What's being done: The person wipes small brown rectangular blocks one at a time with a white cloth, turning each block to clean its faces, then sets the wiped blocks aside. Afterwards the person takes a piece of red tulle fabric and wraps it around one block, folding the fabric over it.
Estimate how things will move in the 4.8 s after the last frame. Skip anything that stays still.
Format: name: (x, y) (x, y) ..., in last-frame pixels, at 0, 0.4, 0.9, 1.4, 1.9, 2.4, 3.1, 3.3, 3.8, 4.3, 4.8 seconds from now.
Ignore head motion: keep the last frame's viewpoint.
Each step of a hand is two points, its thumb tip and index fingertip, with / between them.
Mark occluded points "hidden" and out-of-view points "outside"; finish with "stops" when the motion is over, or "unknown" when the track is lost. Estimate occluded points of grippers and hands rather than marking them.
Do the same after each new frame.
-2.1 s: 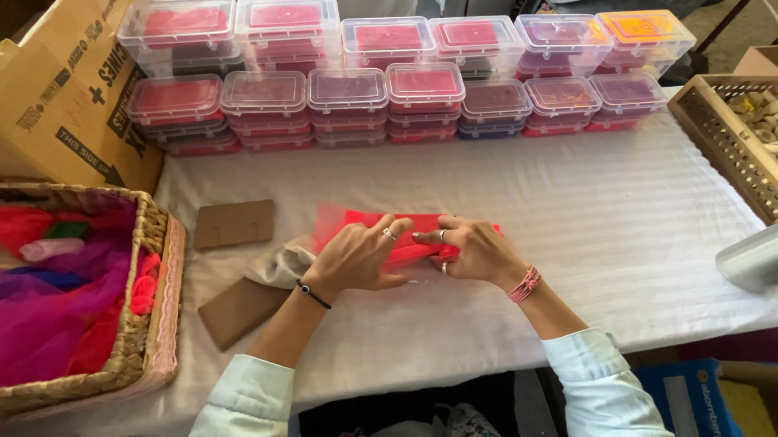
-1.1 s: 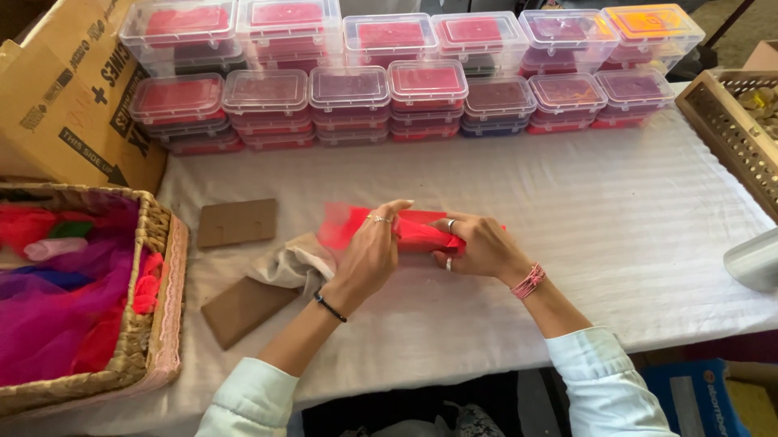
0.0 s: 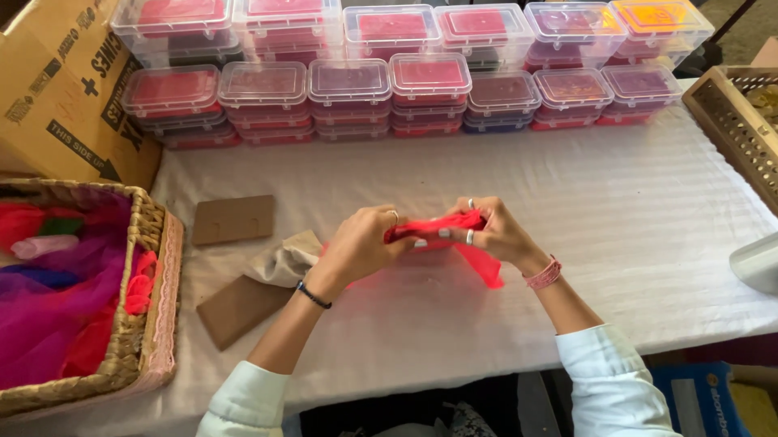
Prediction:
red tulle fabric: (428, 234) (421, 220) (420, 228) (423, 227) (433, 223) (429, 226) (443, 221) (440, 221) (425, 225) (420, 230) (418, 222)
brown rectangular block: (423, 238) (419, 230) (417, 235) (418, 230) (416, 228) (419, 231) (419, 229) (416, 230) (417, 230) (421, 232) (432, 224)
left hand: (413, 245)/(399, 235) (406, 214)/(412, 197) (407, 219)/(408, 210) (414, 250)/(410, 224) (411, 259)/(413, 223) (412, 259)/(415, 225) (410, 258)/(415, 225) (411, 258)/(414, 224) (406, 257)/(405, 230) (393, 263)/(389, 193) (355, 229)/(366, 213)
right hand: (443, 234)/(440, 229) (448, 213)/(436, 199) (454, 221)/(440, 212) (448, 248)/(441, 218) (505, 206)/(496, 199) (471, 210)/(474, 196) (508, 192)/(496, 183) (532, 179)/(524, 166) (429, 259)/(413, 216) (443, 260)/(421, 224) (446, 254)/(433, 218)

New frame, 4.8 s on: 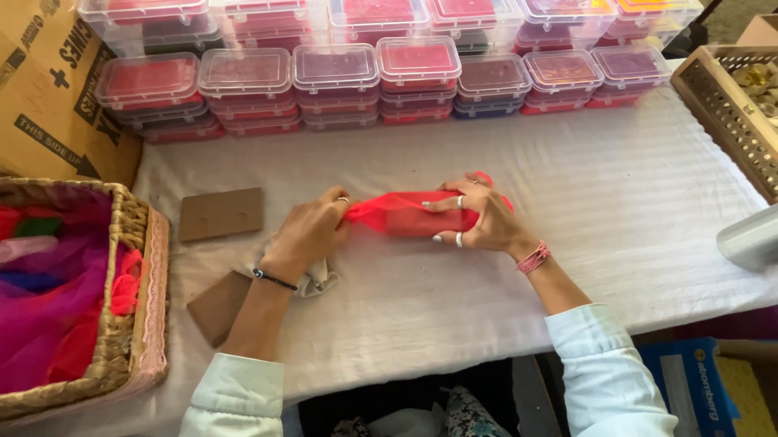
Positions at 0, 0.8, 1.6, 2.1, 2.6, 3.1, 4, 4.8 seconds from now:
red tulle fabric: (411, 212) (385, 200) (379, 215) (402, 219) (412, 221) (405, 226) (410, 224) (398, 268)
brown rectangular block: (425, 215) (413, 211) (398, 224) (409, 229) (411, 228) (407, 232) (410, 229) (399, 270)
left hand: (346, 221)/(358, 204) (391, 197)/(391, 176) (342, 191)/(354, 190) (378, 211)/(385, 199) (387, 226)/(393, 177) (389, 222)/(401, 202) (390, 219)/(397, 208) (388, 284)/(398, 244)
right hand: (440, 245)/(426, 209) (415, 240)/(407, 208) (400, 256)/(387, 221) (402, 254)/(391, 218) (403, 234)/(413, 188) (423, 229)/(410, 220) (418, 257)/(412, 223) (424, 294)/(406, 268)

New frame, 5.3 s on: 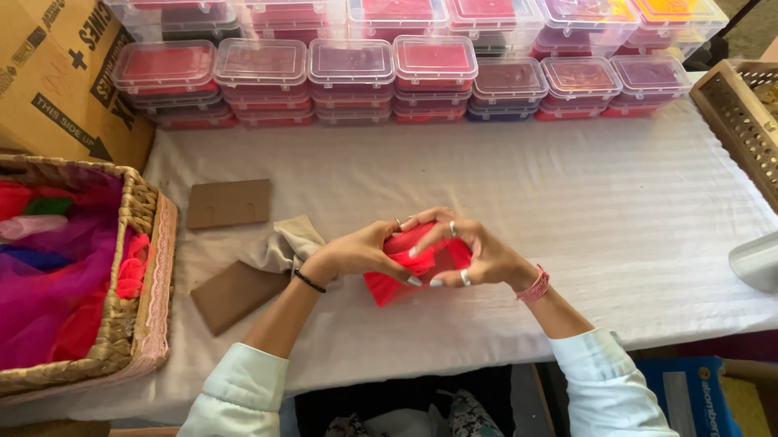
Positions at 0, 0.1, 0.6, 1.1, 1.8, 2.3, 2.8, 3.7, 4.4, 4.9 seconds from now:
red tulle fabric: (413, 261) (412, 256) (423, 254) (426, 242) (418, 238) (418, 235) (421, 234) (412, 233) (427, 227) (414, 226)
brown rectangular block: (416, 261) (415, 258) (415, 257) (419, 250) (412, 247) (411, 246) (413, 245) (413, 240) (422, 233) (418, 230)
left hand: (412, 284)/(415, 248) (414, 281)/(417, 238) (409, 281)/(425, 226) (421, 272)/(442, 211) (416, 259)/(422, 233) (418, 256)/(422, 226) (421, 254)/(421, 223) (424, 244)/(401, 197) (410, 221)/(418, 210) (389, 190)/(401, 213)
right hand: (437, 288)/(421, 263) (442, 266)/(422, 232) (441, 237)/(438, 229) (461, 221)/(455, 216) (476, 200)/(464, 207) (487, 200)/(468, 191) (472, 199)/(468, 184) (456, 218)/(436, 211) (454, 217)/(451, 207) (443, 252)/(428, 227)

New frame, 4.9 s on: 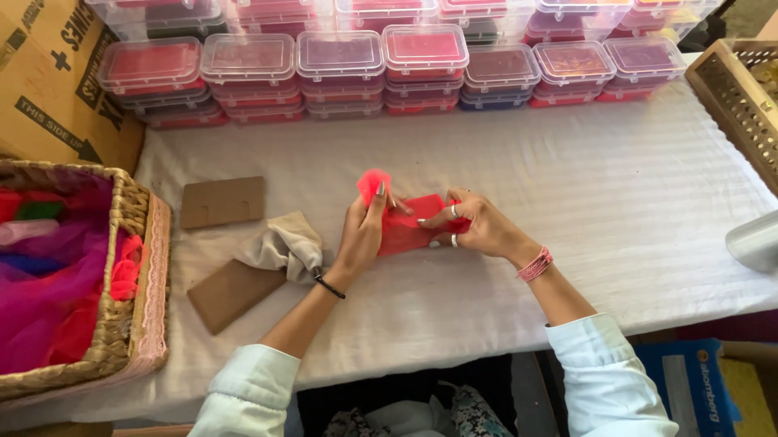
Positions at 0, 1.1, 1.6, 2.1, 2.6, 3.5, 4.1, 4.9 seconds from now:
red tulle fabric: (407, 222) (426, 220) (418, 221) (426, 220) (418, 228) (417, 244) (425, 229) (405, 217)
brown rectangular block: (411, 226) (422, 227) (418, 225) (420, 225) (418, 231) (414, 248) (420, 238) (405, 223)
left hand: (381, 187)/(394, 209) (413, 214)/(400, 175) (414, 224)/(409, 181) (417, 223)/(421, 216) (414, 229)/(396, 205) (425, 242)/(416, 213) (425, 232)/(415, 187) (395, 215)/(380, 172)
right hand: (437, 247)/(421, 222) (430, 245)/(435, 197) (431, 216)/(435, 212) (433, 210)/(434, 212) (436, 222)/(438, 219) (438, 236)/(435, 229) (473, 191)/(459, 174) (418, 253)/(407, 241)

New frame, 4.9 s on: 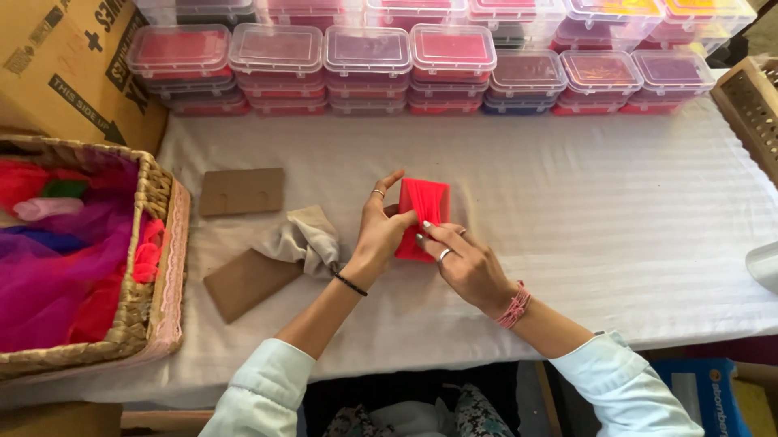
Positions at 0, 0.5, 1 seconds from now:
red tulle fabric: (424, 214) (418, 207) (439, 195)
brown rectangular block: (424, 220) (419, 213) (439, 197)
left hand: (414, 211)/(401, 167) (405, 207)/(393, 168) (397, 180)/(399, 170)
right hand: (436, 251)/(426, 238) (426, 258)/(416, 228) (463, 209)/(467, 179)

